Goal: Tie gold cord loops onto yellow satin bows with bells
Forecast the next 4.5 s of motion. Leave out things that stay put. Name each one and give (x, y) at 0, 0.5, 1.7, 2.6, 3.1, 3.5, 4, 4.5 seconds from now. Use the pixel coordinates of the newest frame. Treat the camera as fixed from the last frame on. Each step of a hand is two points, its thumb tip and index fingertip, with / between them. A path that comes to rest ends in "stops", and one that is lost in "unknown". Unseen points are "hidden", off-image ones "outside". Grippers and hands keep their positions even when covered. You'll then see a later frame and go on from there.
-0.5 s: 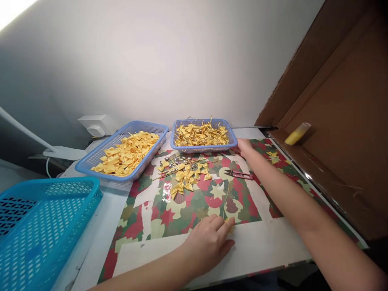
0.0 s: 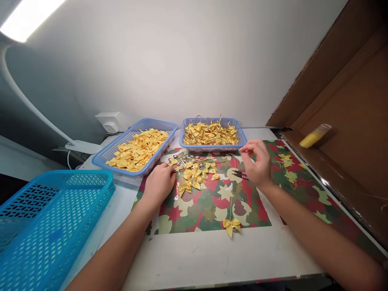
gold cord loop: hidden hidden (206, 184) (212, 187) (214, 196) (217, 198) stops
needle with yellow thread: (234, 190) (232, 201) (232, 209) (232, 209) hidden hidden hidden hidden
left hand: (173, 172)/(174, 173) (161, 159)/(163, 160) (199, 182)/(199, 187) (208, 183)/(202, 188) (215, 190)/(208, 196) (216, 192)/(216, 194) (216, 193)/(216, 198) (217, 196)/(218, 198)
right hand: (245, 151)/(241, 153) (234, 176)/(229, 178) (225, 186)/(226, 190) (221, 189)/(221, 188) (219, 187)/(219, 188) (218, 189)/(216, 187) (218, 189)/(217, 188) (219, 190)/(220, 189)

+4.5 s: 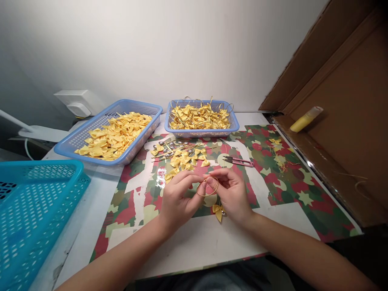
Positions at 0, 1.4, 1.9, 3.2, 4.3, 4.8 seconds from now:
yellow satin bow with bell: (218, 211) (218, 211) (218, 211) (216, 194) (214, 190) (215, 190)
gold cord loop: (208, 187) (210, 192) (213, 195) (224, 202) (215, 198) (216, 198)
left hand: (204, 183)/(206, 185) (207, 187)/(206, 191) (212, 193)/(210, 193) (218, 195)/(216, 194) (218, 192)/(216, 194) (218, 194)/(216, 197)
right hand: (207, 177)/(209, 176) (214, 185)/(214, 187) (214, 189)/(218, 199) (222, 193)/(226, 204) (219, 198)/(219, 201) (220, 196)/(223, 199)

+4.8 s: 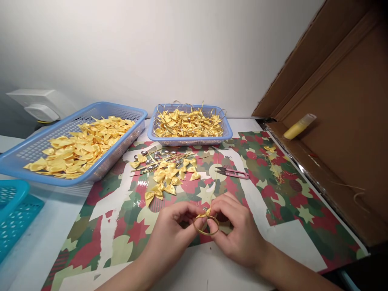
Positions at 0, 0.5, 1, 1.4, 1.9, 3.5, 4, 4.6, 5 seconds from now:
yellow satin bow with bell: (206, 213) (206, 214) (206, 212) (203, 216) (200, 211) (201, 213) (199, 215) (183, 192) (183, 199)
gold cord loop: (207, 225) (207, 224) (204, 220) (201, 220) (199, 213) (203, 210) (202, 212) hidden hidden
needle with yellow thread: (215, 184) (215, 184) (215, 199) (214, 206) (211, 219) hidden hidden (224, 238) (221, 234)
left hand: (209, 220)/(207, 222) (210, 219)/(207, 223) (206, 216)/(202, 219) (203, 222)/(200, 230) (201, 213)/(195, 218) (192, 213)/(192, 218) (193, 215)/(190, 220) (182, 189)/(176, 195) (183, 200)/(176, 205)
right hand: (212, 220)/(215, 226) (212, 216)/(212, 227) (216, 228)/(213, 235) (213, 207)/(213, 217) (226, 218)/(220, 233) unknown

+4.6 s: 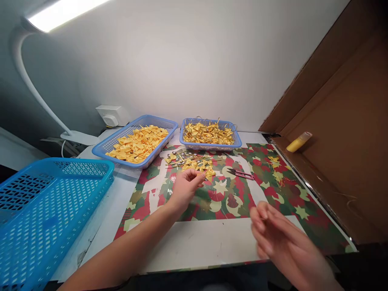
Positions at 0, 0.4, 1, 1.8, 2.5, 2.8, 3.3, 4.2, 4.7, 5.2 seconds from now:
yellow satin bow with bell: (209, 175) (210, 178) (213, 183) (214, 185) (215, 187) (219, 197) (220, 201) (224, 217) (220, 218) (210, 183)
gold cord loop: hidden hidden (208, 183) (210, 186) (210, 183) (214, 188) (216, 192) (222, 213) (221, 213) (205, 181)
needle with yellow thread: (235, 202) (232, 210) (214, 196) (220, 215) (223, 198) (220, 195) (217, 192) (223, 195) (249, 184) (223, 188)
left hand: (207, 174)/(202, 179) (209, 179)/(203, 183) (212, 183)/(208, 187) (216, 187)/(208, 191) (214, 188)/(207, 191) (219, 196)/(212, 199) (221, 201)/(213, 205) (223, 216)/(216, 218) (217, 218)/(213, 217) (210, 183)/(205, 188)
right hand: (269, 212)/(271, 222) (235, 187)/(234, 187) (212, 193)/(219, 208) (219, 185)/(224, 195) (224, 194)/(230, 211) (217, 197)/(229, 207) (218, 183)/(227, 194) (225, 179)/(217, 186) (276, 143)/(274, 140) (231, 181)/(226, 182)

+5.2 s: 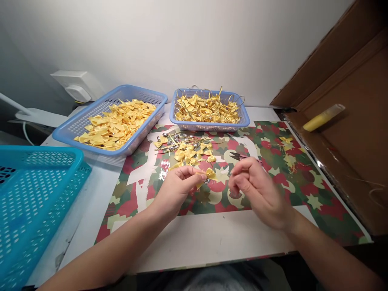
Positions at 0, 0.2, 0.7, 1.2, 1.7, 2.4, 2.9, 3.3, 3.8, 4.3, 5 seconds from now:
yellow satin bow with bell: (207, 175) (207, 175) (211, 177) (212, 179) (212, 179) (211, 179) (214, 183) (208, 180) (207, 179) (208, 179) (210, 182)
gold cord loop: (202, 172) (202, 173) (207, 174) (209, 181) (210, 180) (210, 182) (217, 194) (200, 171) (201, 170) (205, 174) (206, 181)
needle with yellow thread: (224, 180) (216, 181) hidden hidden hidden hidden hidden (220, 175) hidden hidden hidden
left hand: (207, 175)/(202, 180) (207, 174)/(201, 181) (211, 180)/(205, 185) (212, 183)/(209, 185) (212, 184)/(208, 187) (208, 183)/(206, 184) (212, 188)/(209, 192) (207, 178)/(201, 185) (206, 178)/(200, 184) (207, 179)/(200, 184) (210, 185)/(202, 188)
right hand: (236, 176)/(229, 176) (224, 183)/(224, 190) (214, 186)/(236, 190) (215, 184)/(234, 186) (217, 183)/(231, 184) (213, 186)/(234, 185) (222, 188)/(235, 197) (230, 183)/(235, 195) (220, 182)/(219, 193) (222, 184)/(219, 194) (221, 187)/(218, 196)

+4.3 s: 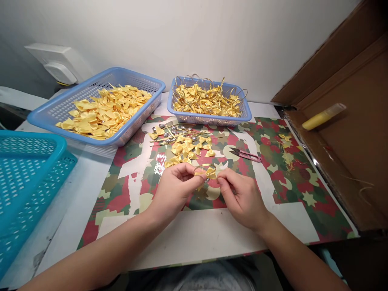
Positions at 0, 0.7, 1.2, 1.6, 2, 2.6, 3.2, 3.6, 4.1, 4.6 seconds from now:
yellow satin bow with bell: (208, 174) (210, 177) (210, 182) (210, 182) (210, 183) (211, 181) stops
left hand: (207, 174)/(199, 179) (210, 180)/(201, 184) (210, 178)/(199, 185) (211, 179)/(203, 185) (211, 181)/(199, 188) (211, 178)/(202, 187) (213, 181)/(205, 186) (212, 179)/(207, 186) stops

